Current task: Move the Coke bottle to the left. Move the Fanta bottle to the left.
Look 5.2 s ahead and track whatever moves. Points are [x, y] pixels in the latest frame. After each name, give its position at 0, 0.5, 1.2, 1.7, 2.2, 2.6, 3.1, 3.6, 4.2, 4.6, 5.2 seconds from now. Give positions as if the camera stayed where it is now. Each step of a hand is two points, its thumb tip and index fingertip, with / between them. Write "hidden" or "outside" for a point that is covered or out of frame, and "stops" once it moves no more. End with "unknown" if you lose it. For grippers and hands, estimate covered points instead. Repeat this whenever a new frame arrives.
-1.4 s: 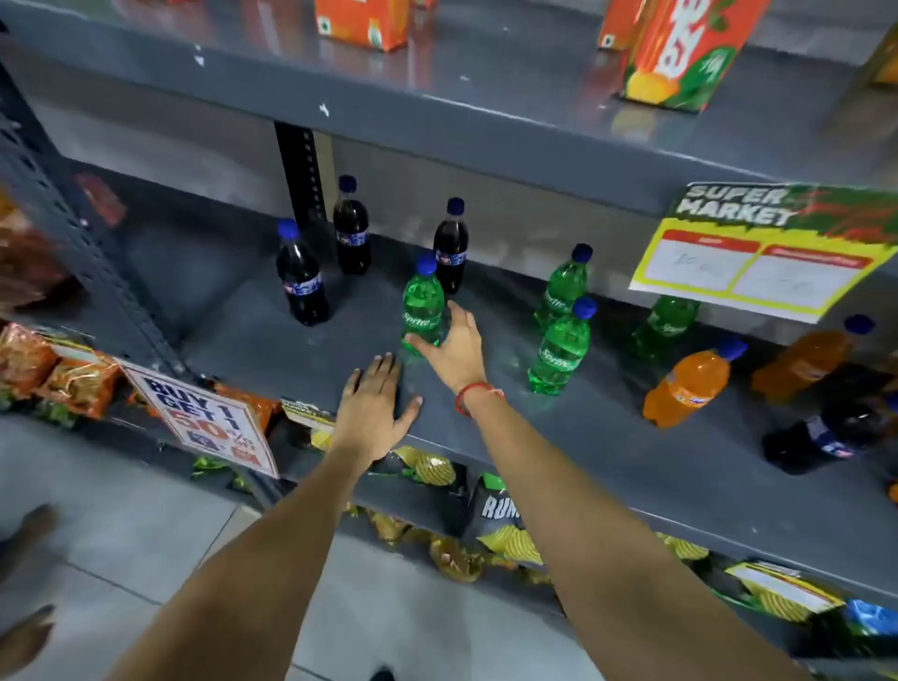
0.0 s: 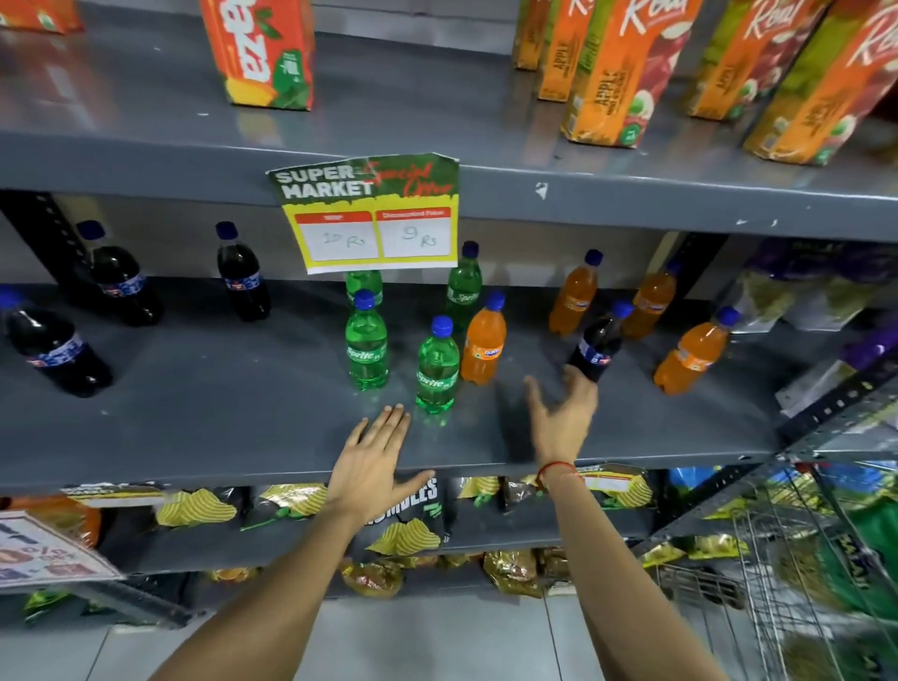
dark cola bottle: [598, 345] [595, 352] [285, 383] [210, 339] [212, 339] [207, 344] stops
orange Fanta bottle: [484, 341] [484, 341] [484, 341] [484, 341] [484, 341] [484, 341] [484, 341] [484, 341] [500, 344] [596, 346] [605, 344]
left hand: [430, 469]/[397, 424] [435, 465]/[403, 418] [250, 439]/[232, 426] [204, 442]/[186, 424] [207, 449]/[184, 425] [203, 448]/[182, 425] [270, 425]/[260, 406] [441, 431]/[404, 396] [442, 435]/[406, 401] [443, 433]/[405, 414] [448, 430]/[405, 411]
right hand: [525, 380]/[560, 370] [568, 368]/[598, 361] [265, 417]/[301, 393] [191, 368]/[231, 341] [192, 381]/[233, 356] [198, 390]/[228, 368] [301, 405]/[316, 390] [479, 385]/[497, 370] [475, 372]/[499, 368] [566, 369]/[588, 364] [577, 372]/[605, 359]

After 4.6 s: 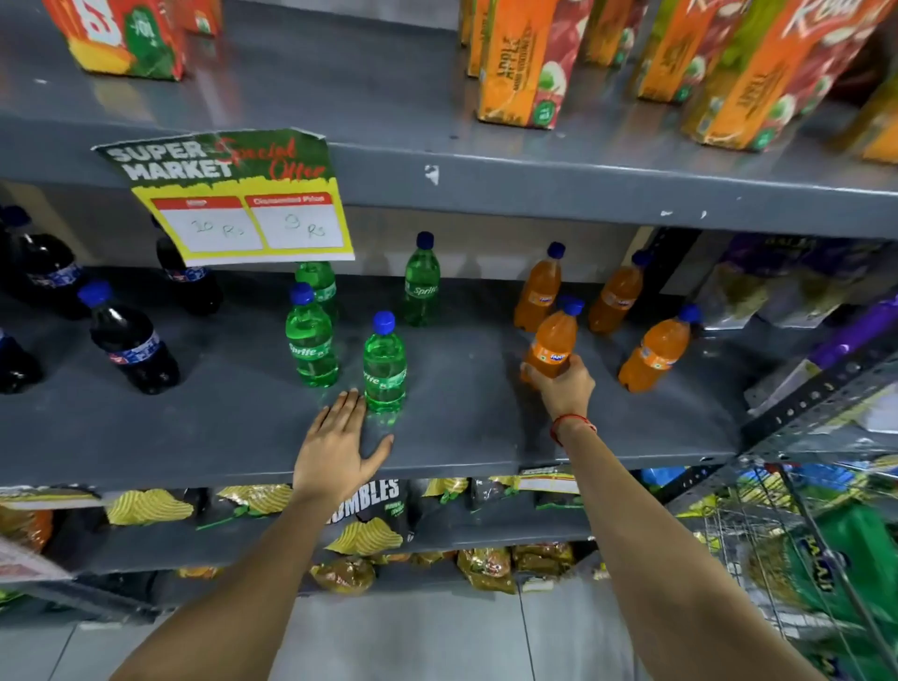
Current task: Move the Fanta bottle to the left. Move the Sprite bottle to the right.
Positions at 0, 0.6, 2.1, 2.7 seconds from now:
green Sprite bottle: [384, 368] [384, 368] [433, 340] [433, 342]
right hand: [523, 366]/[547, 361] [535, 369]/[567, 356] [420, 381]/[435, 343] [417, 381]/[440, 358]

